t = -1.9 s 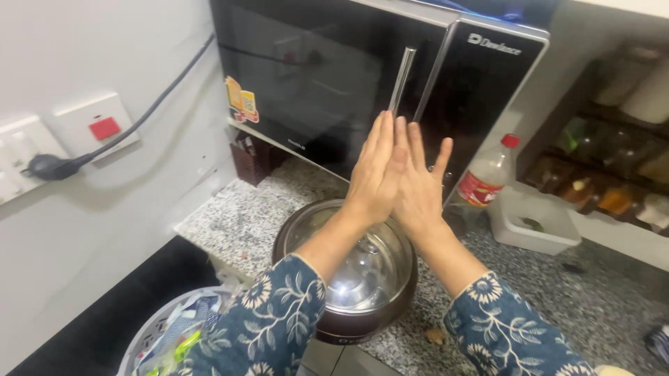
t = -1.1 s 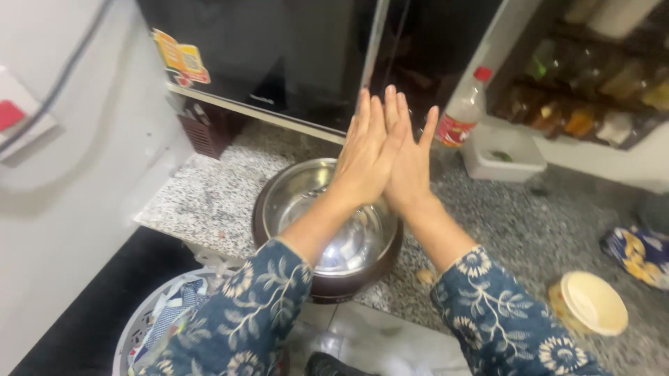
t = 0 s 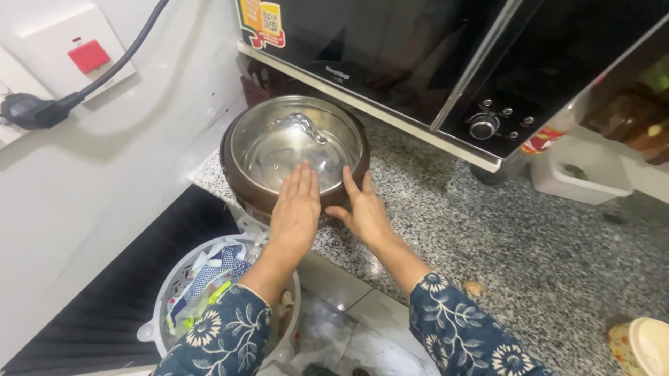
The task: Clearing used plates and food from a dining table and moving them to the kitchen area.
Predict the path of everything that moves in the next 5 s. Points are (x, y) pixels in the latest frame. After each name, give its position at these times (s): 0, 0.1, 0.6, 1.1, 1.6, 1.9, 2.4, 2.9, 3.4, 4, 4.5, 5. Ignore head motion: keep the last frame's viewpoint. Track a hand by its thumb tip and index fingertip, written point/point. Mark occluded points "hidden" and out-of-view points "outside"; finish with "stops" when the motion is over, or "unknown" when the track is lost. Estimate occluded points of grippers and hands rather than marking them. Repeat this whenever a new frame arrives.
small tan food scrap: (473, 287) (473, 287) (473, 287) (433, 289) (384, 291) (480, 251) (605, 166) hidden hidden hidden hidden hidden
left hand: (310, 201)/(311, 171) (309, 198)/(310, 170) (402, 294)/(408, 262) (425, 333)/(433, 299) (374, 334)/(375, 292) (454, 290)/(469, 252) (578, 212)/(592, 185) (513, 232)/(522, 197) outside/(202, 366) outside outside outside
right hand: (328, 214)/(349, 167) (327, 207)/(345, 161) (430, 272)/(425, 247) (459, 300)/(450, 294) (383, 291)/(382, 285) (479, 261)/(481, 255) (599, 171)/(604, 171) (517, 220)/(525, 194) (235, 374)/(208, 350) outside outside outside

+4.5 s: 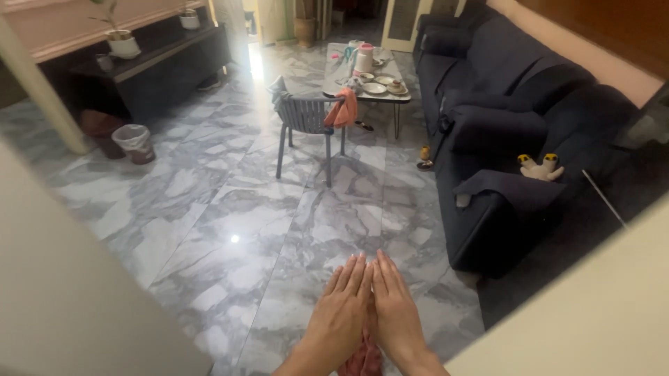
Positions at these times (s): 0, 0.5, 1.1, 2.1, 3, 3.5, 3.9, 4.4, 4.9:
left hand: (362, 308)/(367, 263) (340, 170)/(353, 145) (351, 93)/(360, 76) (396, 52)/(402, 43) (396, 50)/(399, 45) (385, 62)/(385, 60) (386, 72)/(384, 71) (388, 79)/(387, 80) (392, 93)/(393, 95)
right hand: (372, 295)/(377, 259) (355, 169)/(360, 149) (363, 91)/(365, 79) (402, 47)/(404, 39) (406, 45)/(403, 42) (399, 57)/(398, 56) (396, 76)/(394, 75) (401, 93)/(401, 95) (404, 92)/(405, 93)

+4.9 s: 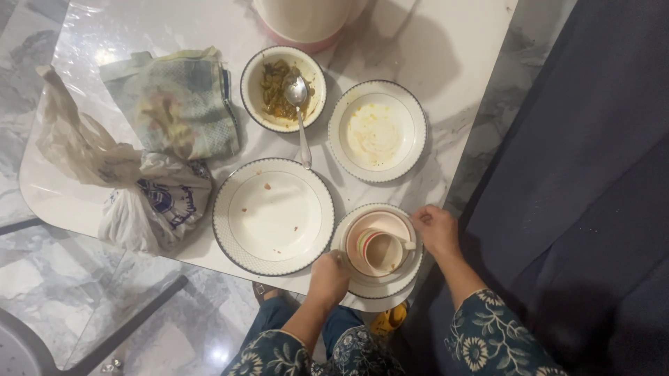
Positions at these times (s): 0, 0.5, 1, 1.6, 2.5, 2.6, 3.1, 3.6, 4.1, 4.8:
striped cup on pink saucer: (380, 248) (346, 251) (268, 225) (280, 224) (298, 205) (299, 204) (296, 232) (200, 305) outside outside
large white plate with dark patterned rim: (273, 216) (273, 216) (273, 210) (282, 212) (291, 199) (292, 198) (287, 224) (191, 301) outside outside
small white plate with yellow stain and crumbs: (376, 252) (376, 252) (376, 252) (372, 254) (389, 136) (384, 128) (386, 162) (308, 218) outside outside
small white plate with greasy smears: (377, 131) (377, 131) (377, 131) (377, 131) (377, 131) (377, 131) (383, 165) (303, 224) hidden hidden
left hand: (339, 260)/(342, 260) (303, 259)/(306, 254) (230, 239)/(232, 226) (238, 247)/(234, 242) (256, 233)/(254, 221) (259, 233)/(258, 221) (248, 259)/(253, 247) (141, 367)/(150, 345) outside outside
right hand: (412, 219)/(418, 215) (374, 231)/(377, 229) (307, 222)/(307, 211) (397, 224)/(406, 211) (418, 156)/(431, 157) (410, 155)/(424, 153) (409, 192)/(416, 183) (357, 243)/(364, 232) outside/(0, 330) outside

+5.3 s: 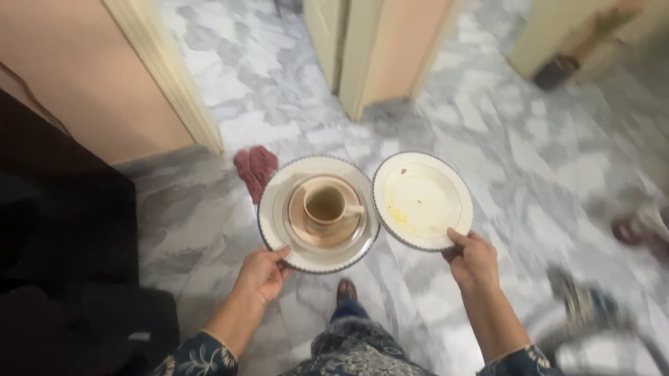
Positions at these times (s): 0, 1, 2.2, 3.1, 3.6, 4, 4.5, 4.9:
striped cup on pink saucer: (325, 208) (244, 7) outside outside outside outside outside outside
large white plate with dark patterned rim: (319, 214) (242, 4) outside outside outside outside outside outside
small white plate with yellow stain and crumbs: (422, 201) outside outside outside outside outside outside outside
left hand: (286, 252)/(288, 244) (230, 28)/(229, 28) outside outside outside outside outside outside
right hand: (453, 230)/(451, 226) outside outside outside outside outside outside outside

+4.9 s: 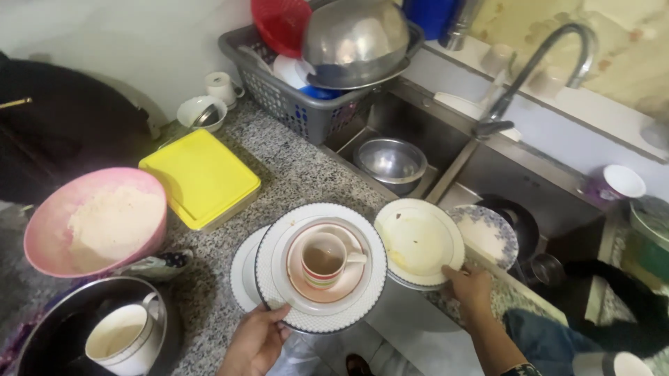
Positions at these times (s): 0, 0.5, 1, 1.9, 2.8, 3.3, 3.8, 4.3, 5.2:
striped cup on pink saucer: (324, 260) (287, 260) (246, 274) (390, 231) (398, 225) stops
large white plate with dark patterned rim: (321, 267) (286, 266) (246, 282) (384, 233) (392, 230) stops
small white plate with yellow stain and crumbs: (419, 241) (343, 185) (312, 169) stops
small cream plate with patterned rim: (416, 252) (344, 193) (314, 179) stops
medium white plate with patterned rim: (249, 272) (283, 268) (315, 264) (500, 216) (462, 195) (397, 224) stops
blue floral plate: (483, 236) (483, 236) (483, 236) (483, 236) (483, 236) (483, 236) (469, 247) (471, 242) (540, 210)
left hand: (285, 304)/(285, 292) (262, 317)/(260, 306) (231, 339)/(226, 335) (355, 259)/(352, 253) (374, 234)/(363, 229) (378, 232)/(371, 227) (367, 229)/(366, 229) (361, 249)/(354, 247) (369, 249)/(367, 242)
right hand: (444, 268)/(446, 265) (374, 201)/(378, 196) (314, 241)/(314, 243) (537, 236)/(542, 236) (494, 206)/(502, 200) (448, 226)/(447, 221) (499, 262)/(503, 267) (492, 258)/(501, 263) (580, 230)/(584, 229)

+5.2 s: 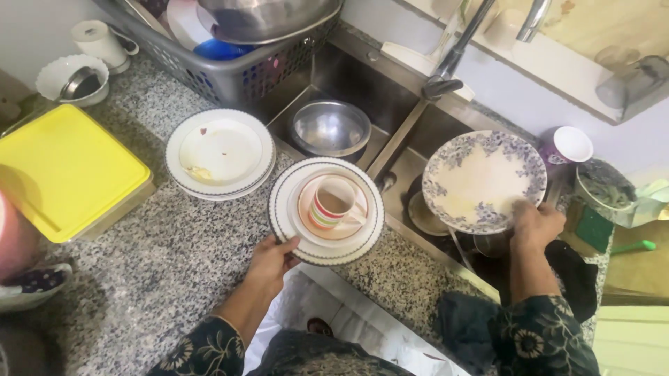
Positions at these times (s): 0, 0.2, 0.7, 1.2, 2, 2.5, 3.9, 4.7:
blue floral plate: (484, 182) (460, 185) (378, 208) (336, 230) (328, 222) (328, 222) hidden hidden
left hand: (296, 240)/(295, 231) (291, 247)/(292, 239) (284, 236)/(284, 228) (295, 227)/(291, 249) (234, 266)/(201, 230) outside unknown
right hand: (521, 203)/(526, 202) (496, 209)/(503, 207) (388, 220)/(388, 220) (382, 224)/(374, 225) (253, 250)/(240, 219) outside unknown

